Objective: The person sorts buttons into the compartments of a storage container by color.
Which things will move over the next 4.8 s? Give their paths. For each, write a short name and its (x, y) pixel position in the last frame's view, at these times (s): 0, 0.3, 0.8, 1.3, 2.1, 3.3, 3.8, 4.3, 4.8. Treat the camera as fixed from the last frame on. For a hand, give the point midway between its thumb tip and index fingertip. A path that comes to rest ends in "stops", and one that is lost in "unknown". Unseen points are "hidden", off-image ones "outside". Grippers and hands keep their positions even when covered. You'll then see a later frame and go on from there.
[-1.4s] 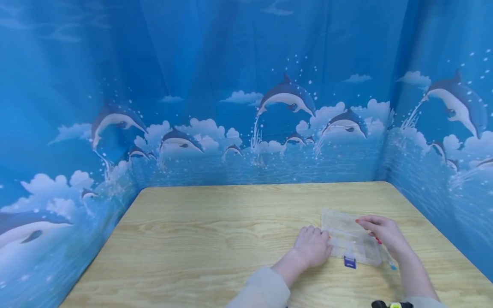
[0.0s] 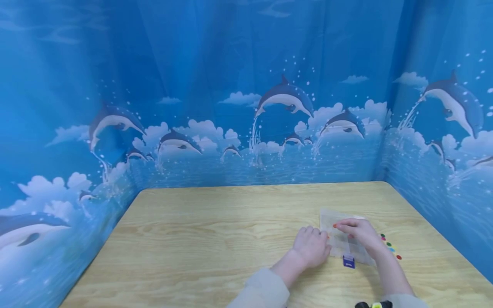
right hand: (335, 226) (335, 227) (334, 227) (343, 222) (378, 219) unknown

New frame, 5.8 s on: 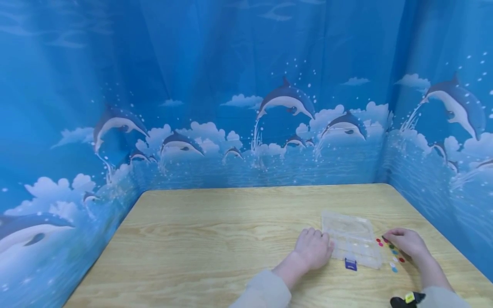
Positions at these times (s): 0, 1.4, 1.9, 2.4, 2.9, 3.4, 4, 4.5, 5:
black button: (384, 237) hidden (389, 232) (387, 227) (375, 221) (365, 221) (355, 227) (349, 231) (346, 233)

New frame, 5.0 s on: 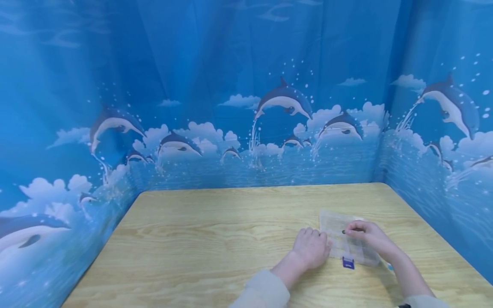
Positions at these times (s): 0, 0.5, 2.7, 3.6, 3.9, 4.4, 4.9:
black button: (344, 232) (341, 245) stops

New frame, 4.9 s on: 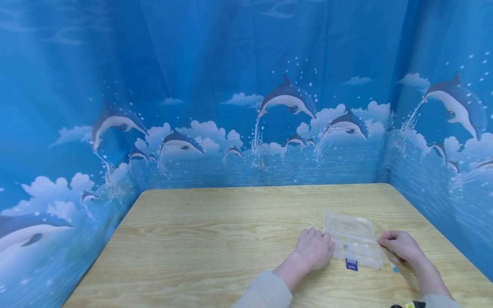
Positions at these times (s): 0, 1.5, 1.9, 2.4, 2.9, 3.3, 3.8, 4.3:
red button: hidden (383, 235) (381, 231) (378, 230) (369, 231) (365, 234) (360, 237) (358, 241)
right hand: (381, 243) (385, 236) (384, 232) (380, 230) (371, 233) (367, 236) (362, 239) (359, 242)

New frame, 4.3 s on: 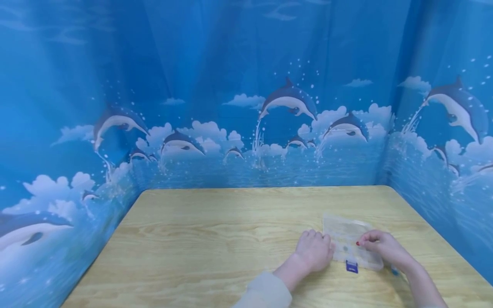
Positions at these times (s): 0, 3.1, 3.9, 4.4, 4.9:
right hand: (359, 244) (387, 240) (386, 244) unknown

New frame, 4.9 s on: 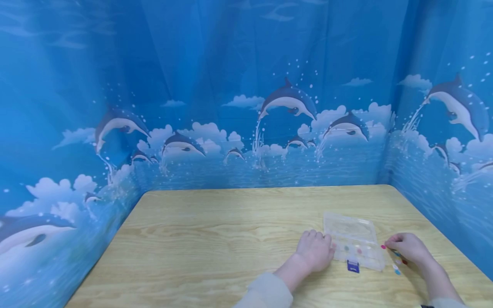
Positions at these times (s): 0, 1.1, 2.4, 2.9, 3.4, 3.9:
magenta button: hidden (383, 236) (373, 246) (370, 254) stops

